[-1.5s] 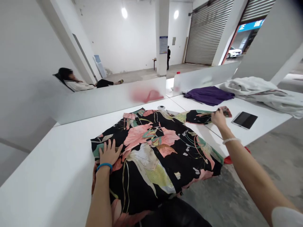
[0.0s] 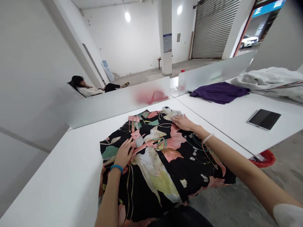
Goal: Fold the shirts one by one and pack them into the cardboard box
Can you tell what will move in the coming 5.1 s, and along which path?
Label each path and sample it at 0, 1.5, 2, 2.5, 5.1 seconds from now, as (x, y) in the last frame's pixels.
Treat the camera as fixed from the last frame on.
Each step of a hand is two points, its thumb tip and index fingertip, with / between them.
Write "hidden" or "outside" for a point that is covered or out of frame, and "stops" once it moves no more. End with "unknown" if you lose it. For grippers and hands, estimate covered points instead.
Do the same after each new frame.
black floral shirt: (156, 154) (160, 160) (174, 191) (158, 161) (149, 172)
left hand: (133, 148)/(136, 142) outside/(111, 226) unknown
right hand: (174, 124)/(170, 120) (235, 191)/(223, 182) outside/(283, 206) (202, 116)/(184, 117) (172, 132)/(168, 129)

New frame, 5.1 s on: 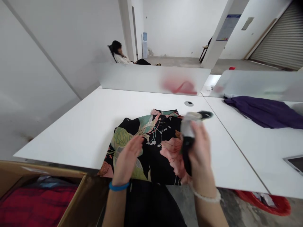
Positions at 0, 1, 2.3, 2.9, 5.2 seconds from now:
black floral shirt: (154, 146) (142, 147) (140, 147) (138, 150) hidden
left hand: (131, 144)/(138, 135) (132, 134)/(131, 125) (154, 119)/(154, 112) (121, 132)/(110, 132) unknown
right hand: (191, 124)/(187, 121) (154, 171)/(152, 156) (153, 172)/(153, 156) (166, 156)/(167, 160) (81, 193)/(64, 204)

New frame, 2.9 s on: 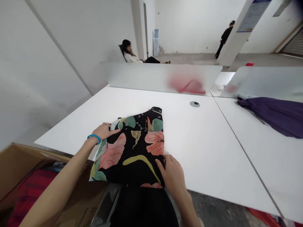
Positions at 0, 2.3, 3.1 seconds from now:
right hand: (161, 158)/(163, 161) (78, 182)/(64, 189) (220, 142)/(212, 138)

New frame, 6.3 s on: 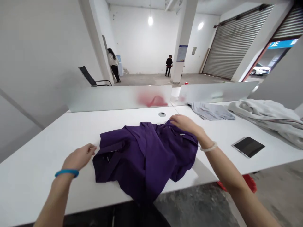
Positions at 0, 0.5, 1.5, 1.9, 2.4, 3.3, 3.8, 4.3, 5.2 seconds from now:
purple button-up shirt: (147, 154) (144, 163) (151, 164) (153, 168) (124, 149) (143, 162) (139, 158) (140, 156) (142, 157)
left hand: (97, 147)/(96, 153) (138, 191)/(140, 180) (122, 142)/(113, 143) (110, 138)/(108, 141) unknown
right hand: (172, 122)/(170, 121) (122, 146)/(115, 145) (164, 131)/(166, 128) (171, 119)/(170, 120) unknown

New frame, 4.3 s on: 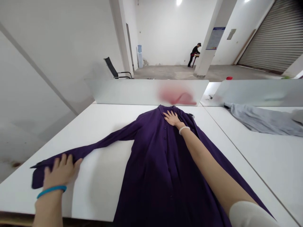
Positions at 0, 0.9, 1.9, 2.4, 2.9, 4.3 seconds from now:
purple button-up shirt: (166, 167) (166, 166) (167, 163) (162, 156) (164, 150) (163, 149)
left hand: (78, 155)/(72, 153) (64, 141)/(62, 144) (155, 183)/(153, 165) (240, 224)/(241, 216) (218, 207)/(221, 214) (187, 187)/(180, 173)
right hand: (165, 118)/(164, 113) (165, 118)/(164, 113) (230, 165)/(222, 161) (278, 192)/(259, 173) outside outside

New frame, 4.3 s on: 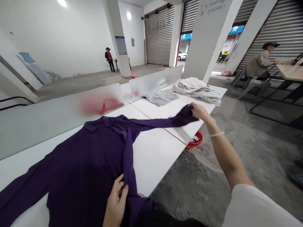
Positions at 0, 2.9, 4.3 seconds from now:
purple button-up shirt: (92, 170) (118, 150) (100, 159)
left hand: (127, 182)/(123, 174) (113, 125)/(114, 122) (119, 121)/(119, 120)
right hand: (194, 110)/(189, 106) (176, 181)/(179, 192) (167, 122)/(165, 123)

